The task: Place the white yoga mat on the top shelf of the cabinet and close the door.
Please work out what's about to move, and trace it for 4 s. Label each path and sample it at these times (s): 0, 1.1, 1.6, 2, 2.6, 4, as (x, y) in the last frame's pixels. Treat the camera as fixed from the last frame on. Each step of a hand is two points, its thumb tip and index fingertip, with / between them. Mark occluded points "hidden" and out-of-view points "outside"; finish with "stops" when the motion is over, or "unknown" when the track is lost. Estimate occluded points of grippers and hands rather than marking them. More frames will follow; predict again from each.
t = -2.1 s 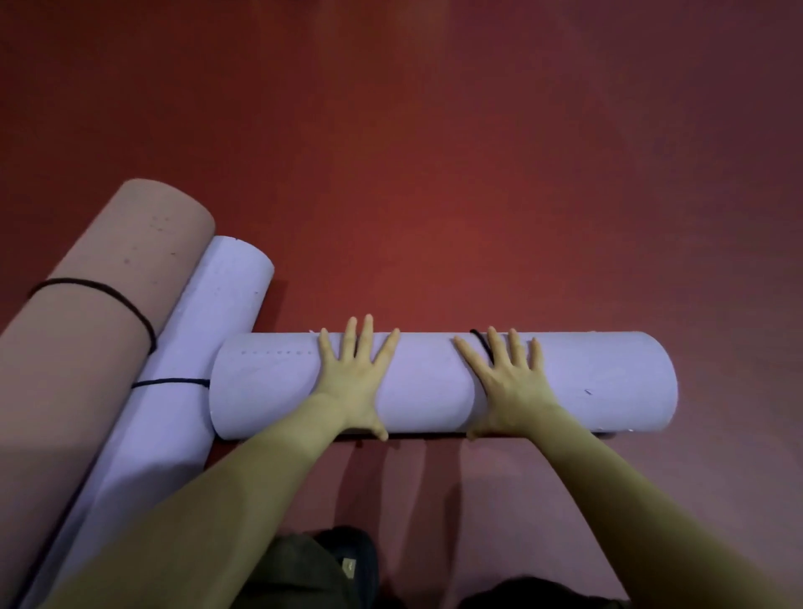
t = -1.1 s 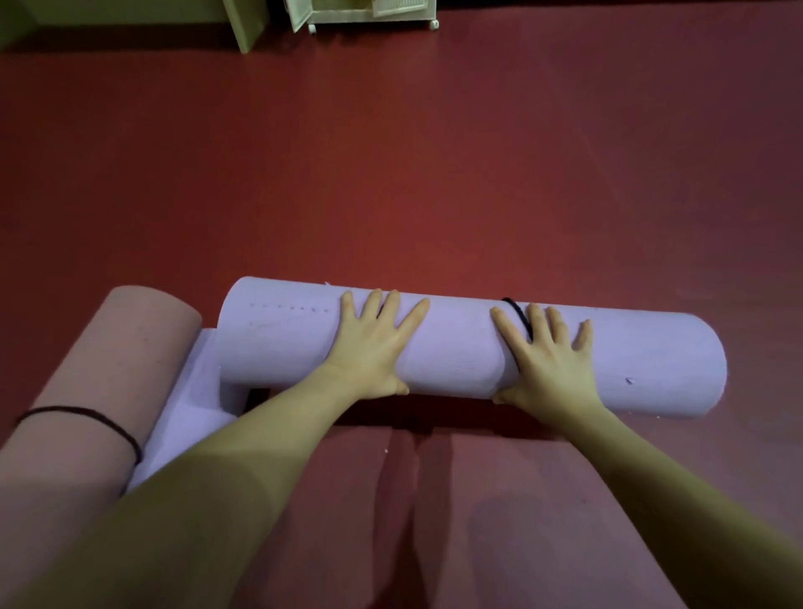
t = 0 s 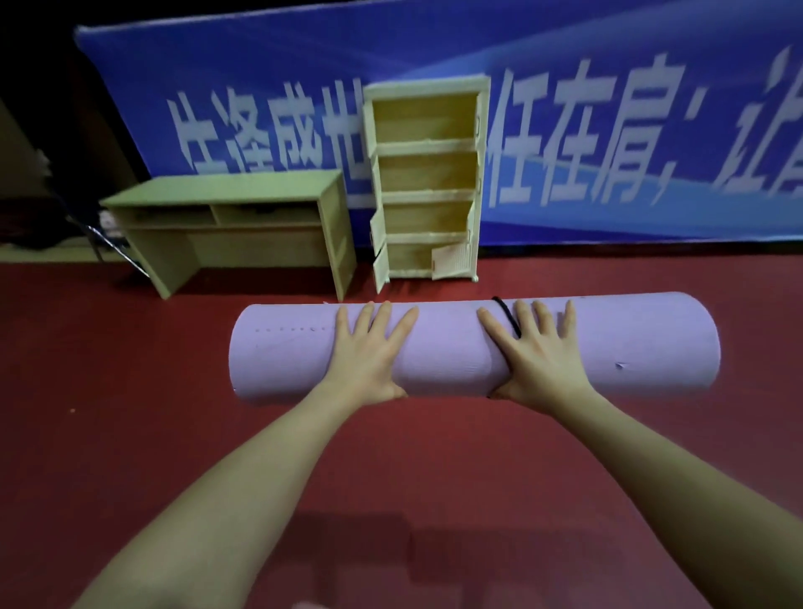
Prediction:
rolled pale lavender yoga mat: (470, 348) (424, 117) (427, 132) (431, 132) (431, 139) (421, 141)
left hand: (410, 388)/(413, 301) (399, 137)/(398, 91) (408, 141)/(413, 110) (408, 138)/(421, 115) (415, 142)/(429, 122) (414, 148)/(424, 129)
right hand: (503, 412)/(489, 318) (439, 145)/(444, 101) (435, 151)/(439, 123) (432, 148)/(443, 127) (426, 152)/(443, 137) (415, 149)/(429, 137)

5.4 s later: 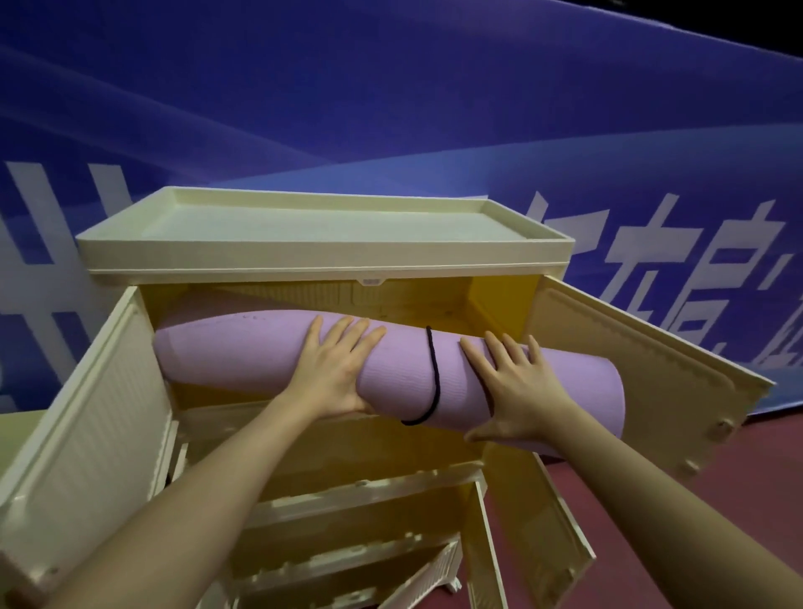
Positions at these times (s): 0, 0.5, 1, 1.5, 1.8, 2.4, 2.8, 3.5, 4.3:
rolled pale lavender yoga mat: (401, 373) (401, 384) (406, 374) (393, 365) (372, 353) (381, 351) (370, 349) (376, 336) (372, 337)
left hand: (371, 419)/(375, 335) (368, 434)/(380, 349) (372, 406)/(382, 328) (361, 400)/(368, 321) (346, 388)/(339, 316) (381, 389)/(374, 308) (449, 392)/(456, 314) (447, 387)/(444, 313) (463, 357)/(460, 309)
right hand: (460, 434)/(469, 344) (430, 417)/(431, 338) (425, 402)/(425, 329) (409, 392)/(413, 318) (393, 379)/(395, 311) (454, 402)/(450, 328) (502, 405)/(496, 327) (493, 376)/(483, 308) (490, 354)/(490, 326)

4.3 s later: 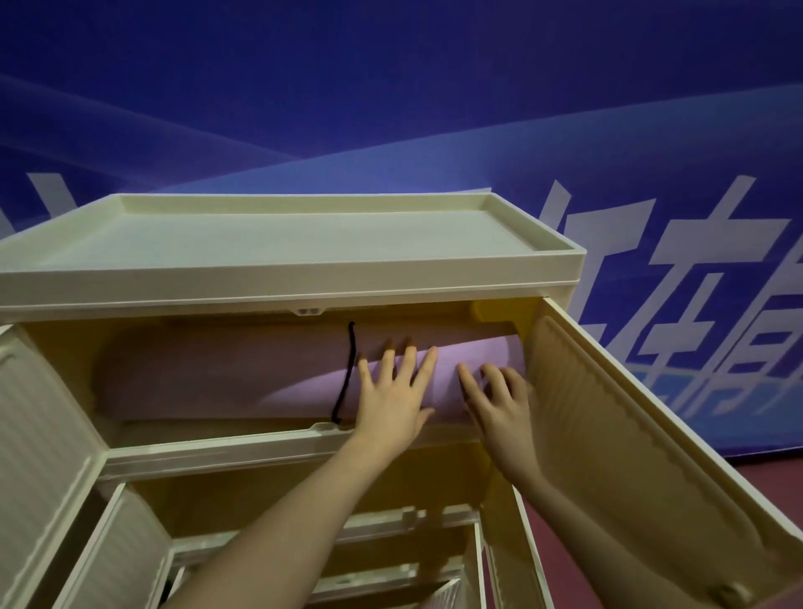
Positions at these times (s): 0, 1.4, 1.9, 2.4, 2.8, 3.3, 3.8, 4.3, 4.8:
rolled pale lavender yoga mat: (320, 374) (327, 361) (328, 356) (328, 358) (328, 361) (331, 359) (324, 363) (316, 367) (319, 369)
left hand: (436, 400)/(433, 340) (382, 415)/(357, 369) (385, 402)/(362, 360) (327, 393)/(306, 371) (327, 389)/(302, 341) (325, 389)/(304, 343) (260, 394)/(228, 419) (241, 395)/(225, 356) (227, 385)/(206, 341)
right hand: (471, 397)/(469, 363) (446, 413)/(458, 384) (437, 403)/(449, 389) (363, 390)/(373, 350) (396, 393)/(409, 372) (395, 389)/(410, 364) (297, 404)/(309, 368) (247, 378)/(261, 336) (267, 391)/(283, 364)

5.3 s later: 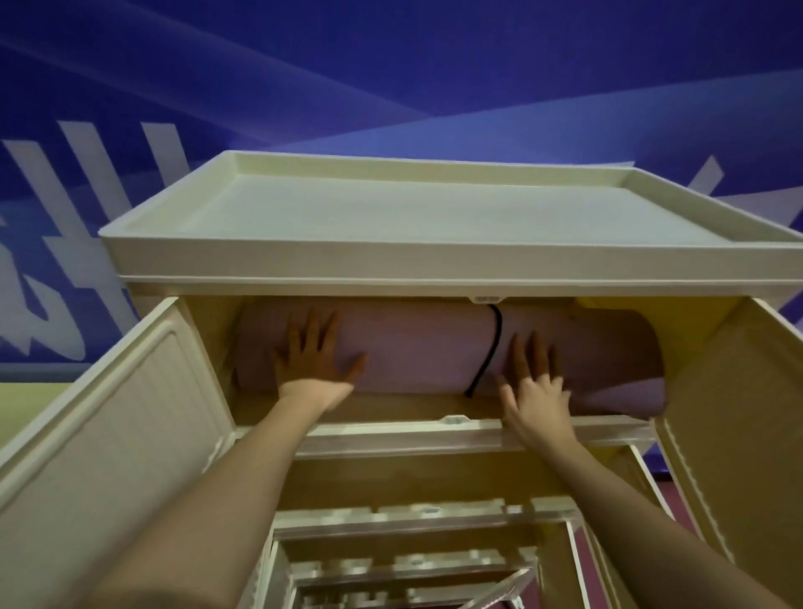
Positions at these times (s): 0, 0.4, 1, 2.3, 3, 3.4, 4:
rolled pale lavender yoga mat: (445, 348) (443, 352) (444, 356) (423, 362) (431, 362) (434, 362) (442, 353)
left hand: (364, 352)/(333, 309) (369, 382)/(333, 343) (426, 391)/(401, 361) (504, 389)/(471, 335) (437, 399)/(394, 373) (432, 404)/(401, 363) (414, 409)/(391, 358)
right hand: (497, 375)/(517, 335) (505, 389)/(520, 368) (502, 381)/(514, 368) (580, 377)/(583, 361) (524, 396)/(528, 363) (521, 404)/(528, 363) (519, 396)/(525, 361)

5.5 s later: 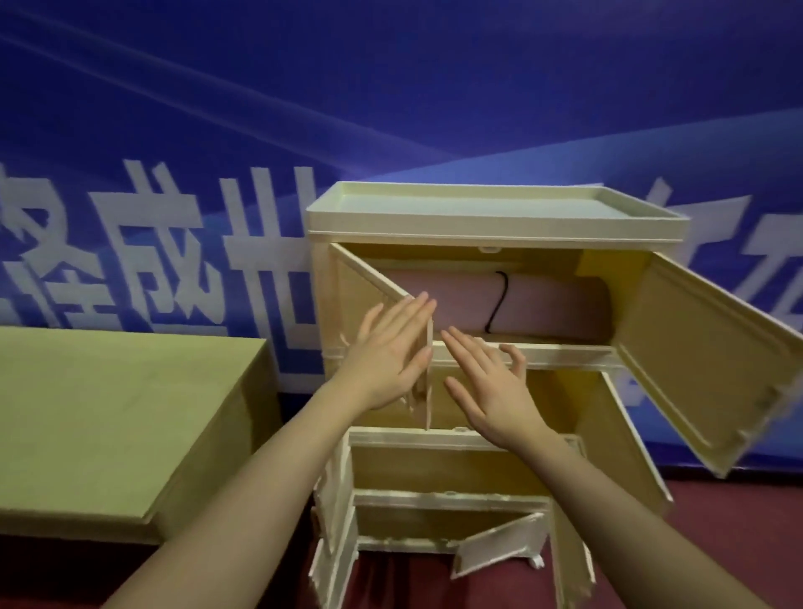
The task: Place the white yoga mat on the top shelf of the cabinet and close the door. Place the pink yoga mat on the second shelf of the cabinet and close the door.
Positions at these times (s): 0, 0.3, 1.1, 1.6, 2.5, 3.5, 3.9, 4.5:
cream ribbed cabinet door (left-hinged): (379, 329) (390, 319) (396, 299) stops
cream ribbed cabinet door (right-hinged): (703, 358) (703, 358) (703, 358) (703, 358) (624, 342) (575, 293) (607, 301) hidden
left hand: (432, 341)/(434, 294) (464, 320)/(462, 276) (480, 288)/(468, 256) (597, 295)/(579, 256) (679, 345)/(660, 292) (501, 307)/(484, 274) (496, 406)/(450, 374) unknown
right hand: (444, 373)/(441, 334) (468, 346)/(465, 309) (501, 301)/(502, 275) (639, 288)/(640, 253) (671, 339)/(648, 303) (524, 316)/(515, 290) (513, 401)/(495, 369) outside

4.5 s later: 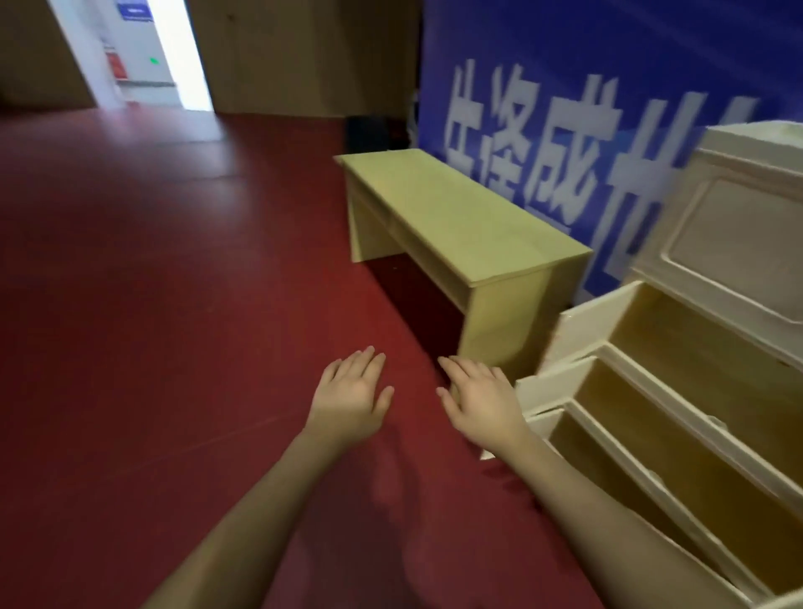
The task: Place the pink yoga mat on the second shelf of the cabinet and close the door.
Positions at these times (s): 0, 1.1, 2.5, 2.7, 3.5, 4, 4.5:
left hand: (397, 379)/(384, 346) outside outside outside outside outside outside
right hand: (441, 389)/(443, 371) outside outside outside outside outside outside

